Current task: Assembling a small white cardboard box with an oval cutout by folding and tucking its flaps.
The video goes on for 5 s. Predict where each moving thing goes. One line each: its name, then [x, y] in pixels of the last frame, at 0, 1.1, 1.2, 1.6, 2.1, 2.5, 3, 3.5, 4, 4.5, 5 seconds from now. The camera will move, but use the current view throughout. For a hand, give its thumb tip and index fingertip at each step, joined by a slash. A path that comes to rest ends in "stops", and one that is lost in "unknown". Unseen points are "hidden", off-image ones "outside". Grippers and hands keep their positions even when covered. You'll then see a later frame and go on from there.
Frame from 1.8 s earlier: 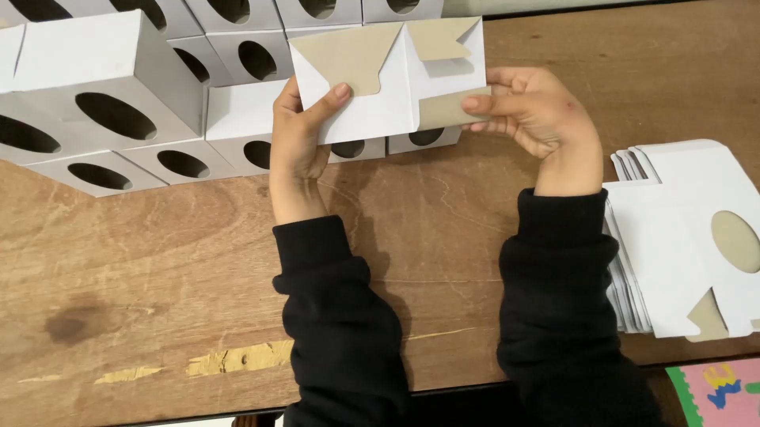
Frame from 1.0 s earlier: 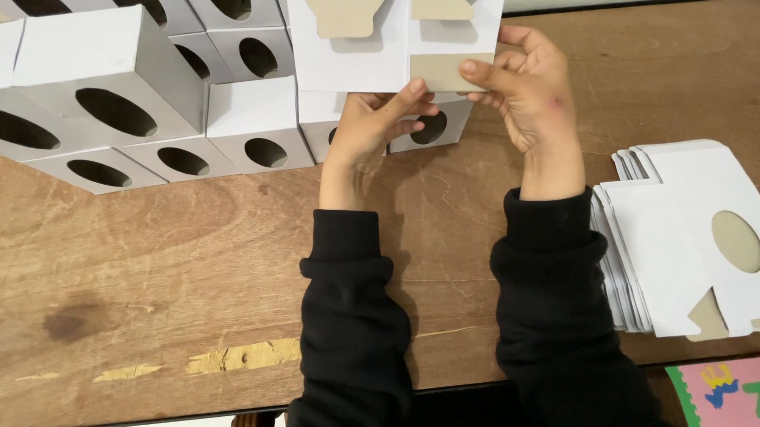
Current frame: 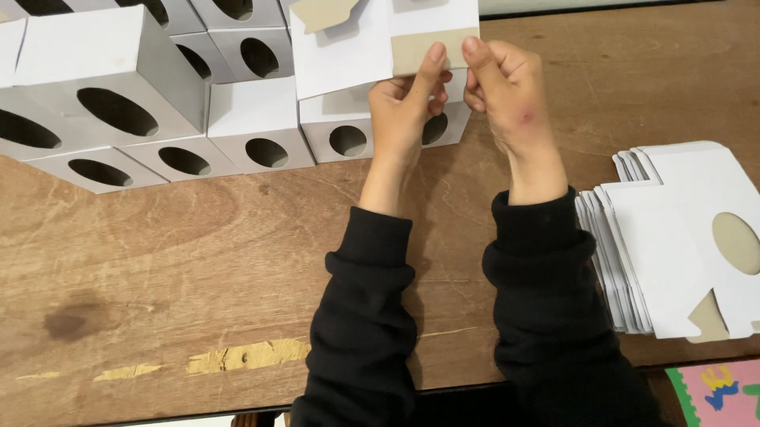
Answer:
white cardboard box with oval cutout and loose flaps: [386, 36] [388, 34] [389, 33] [394, 30] [388, 29] [394, 35] [394, 37] [400, 37] [406, 37] [406, 39] [414, 21]
left hand: [439, 50]/[449, 69] [448, 58]/[449, 85] [452, 55]/[442, 103] [450, 60]/[434, 114] [445, 53]/[457, 97] [439, 75]/[428, 89] [437, 66]/[420, 114] [443, 55]/[442, 104] [444, 68]/[448, 90] [436, 77]/[444, 108] [405, 39]/[410, 41]
right hand: [468, 41]/[473, 90] [484, 54]/[468, 90] [488, 55]/[463, 92] [465, 66]/[457, 97] [475, 51]/[464, 95] [470, 70]/[465, 108] [453, 60]/[453, 99] [463, 53]/[458, 88] [471, 60]/[459, 91] [510, 42]/[456, 85] [465, 64]/[465, 97]

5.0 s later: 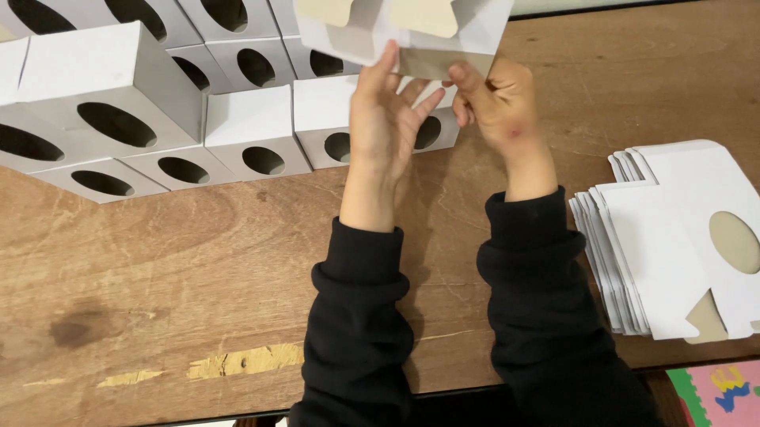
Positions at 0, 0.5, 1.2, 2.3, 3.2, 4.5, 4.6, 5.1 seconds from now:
white cardboard box with oval cutout and loose flaps: [401, 30] [387, 62] [425, 86] [471, 72] [498, 113] [464, 121] [458, 115] [445, 146]
left hand: [392, 48]/[398, 49] [344, 55]/[351, 48] [410, 57]/[413, 30] [454, 144]/[395, 24] [430, 153]/[410, 66] [446, 99]/[452, 69] [437, 91]/[445, 65] [434, 82]/[441, 81]
right hand: [452, 71]/[455, 103] [450, 141]/[441, 109] [441, 130]/[457, 13] [547, 37]/outside [551, 59]/[549, 0] [487, 75]/[527, 29] [481, 72]/[507, 41] [454, 64]/[476, 102]

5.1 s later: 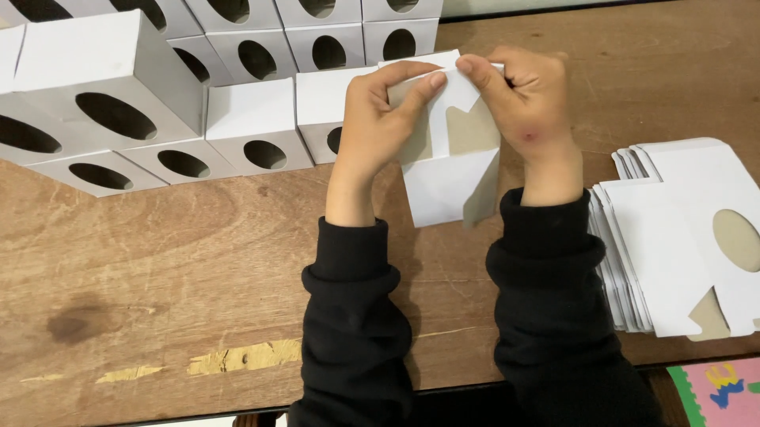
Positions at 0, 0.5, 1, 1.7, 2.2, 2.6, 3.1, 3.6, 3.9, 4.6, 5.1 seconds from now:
white cardboard box with oval cutout and loose flaps: [451, 142] [452, 167] [448, 165] [438, 141] [425, 112] [423, 91] [462, 82] [466, 122] [459, 134] [461, 163] [450, 152]
left hand: [441, 76]/[448, 76] [447, 85]/[448, 92] [441, 73]/[447, 80] [396, 49]/[366, 105] [338, 45]/[342, 102] [323, 35]/[338, 85] [426, 72]/[397, 52] [425, 74]/[399, 21] [434, 59]/[437, 70] [453, 68]/[442, 90] [437, 57]/[427, 80]
right hand: [461, 58]/[483, 98] [472, 73]/[472, 87] [461, 63]/[468, 89] [475, 47]/[496, 95] [480, 62]/[472, 59] [484, 85]/[484, 77] [528, 34]/[544, 38] [513, 42]/[504, 61] [481, 58]/[498, 87] [499, 49]/[488, 76] [477, 41]/[460, 58]

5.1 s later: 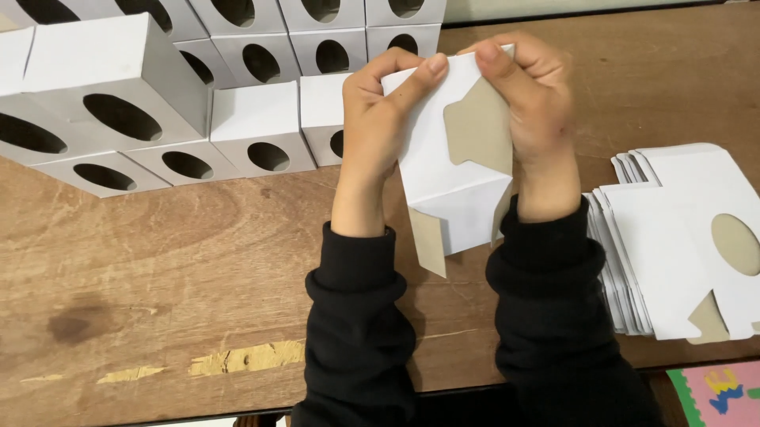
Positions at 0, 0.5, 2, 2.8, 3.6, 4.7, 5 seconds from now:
white cardboard box with oval cutout and loose flaps: [454, 154] [411, 119] [474, 38] [461, 56] [467, 144] [409, 105] [411, 100]
left hand: [443, 61]/[433, 84] [323, 43]/[323, 73] [424, 66]/[404, 16] [434, 76]/[409, 74] [457, 79]/[452, 55] [333, 33]/[333, 36] [321, 32]/[331, 47]
right hand: [482, 46]/[465, 62] [475, 116]/[469, 115] [528, 22]/[538, 1] [524, 55]/[542, 41] [491, 60]/[485, 77] [483, 74]/[481, 37] [466, 101]/[461, 53]

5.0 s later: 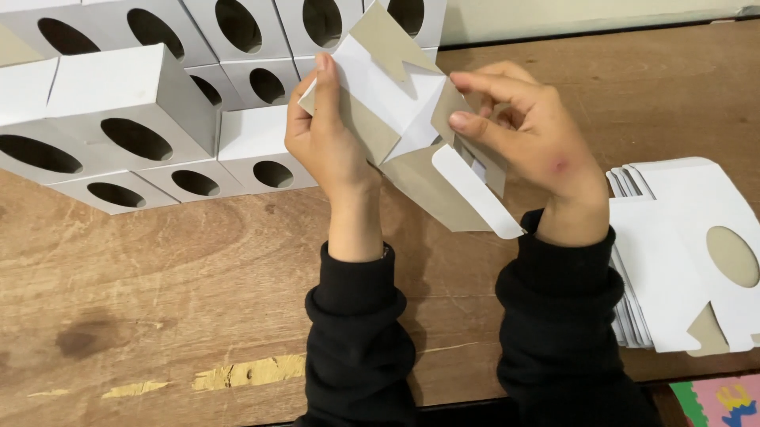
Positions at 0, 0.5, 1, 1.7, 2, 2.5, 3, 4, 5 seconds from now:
white cardboard box with oval cutout and loose flaps: [406, 122] [454, 105] [470, 86] [400, 95] [392, 84] [556, 113] [454, 88] [426, 88] [496, 109]
left hand: [321, 63]/[331, 75] [348, 65]/[343, 68] [437, 75]/[426, 61] [303, 77]/[315, 79] [334, 81]/[331, 69] [551, 177]/[553, 111] [424, 77]/[424, 54] [410, 62]/[389, 54] [412, 140]/[389, 139]
right hand: [457, 123]/[452, 79] [522, 61]/[528, 40] [539, 51]/[578, 39] [479, 115]/[487, 53] [536, 58]/[496, 48] [609, 114]/[558, 49] [480, 163]/[471, 117] [473, 118]/[528, 2] [571, 69]/outside

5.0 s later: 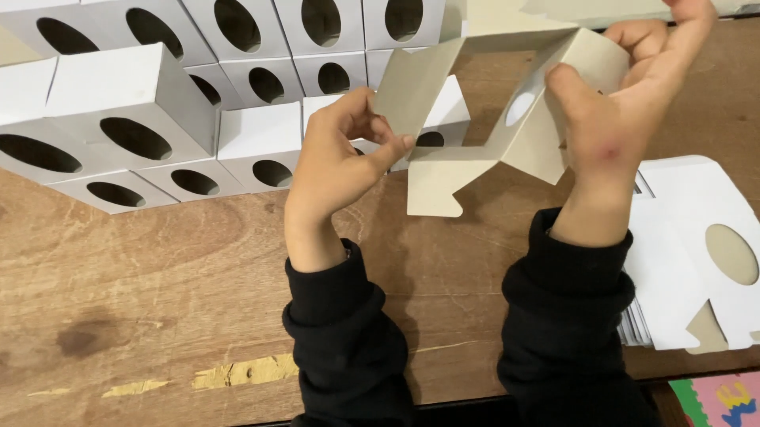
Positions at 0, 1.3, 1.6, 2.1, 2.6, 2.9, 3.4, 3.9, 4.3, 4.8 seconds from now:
white cardboard box with oval cutout and loose flaps: [493, 107] [489, 120] [484, 130] [457, 133] [463, 127] [477, 147] [474, 157] [475, 169] [466, 163] [460, 160]
left hand: [409, 139]/[386, 137] [410, 137]/[429, 92] [415, 129]/[459, 148] [471, 179]/[462, 124] [458, 165]/[462, 135] [446, 145]/[471, 135] [455, 129]/[451, 144] [448, 131]/[455, 141] [446, 136]/[449, 148] [439, 119]/[434, 140]
right hand: [568, 66]/outside [517, 83]/[564, 45] [540, 97]/[542, 99] [518, 128]/[521, 95] [504, 157]/[501, 84] [498, 130]/[508, 114] [494, 121]/[511, 127] [477, 127]/[497, 140] [479, 130]/[498, 147] [474, 141]/[486, 125]

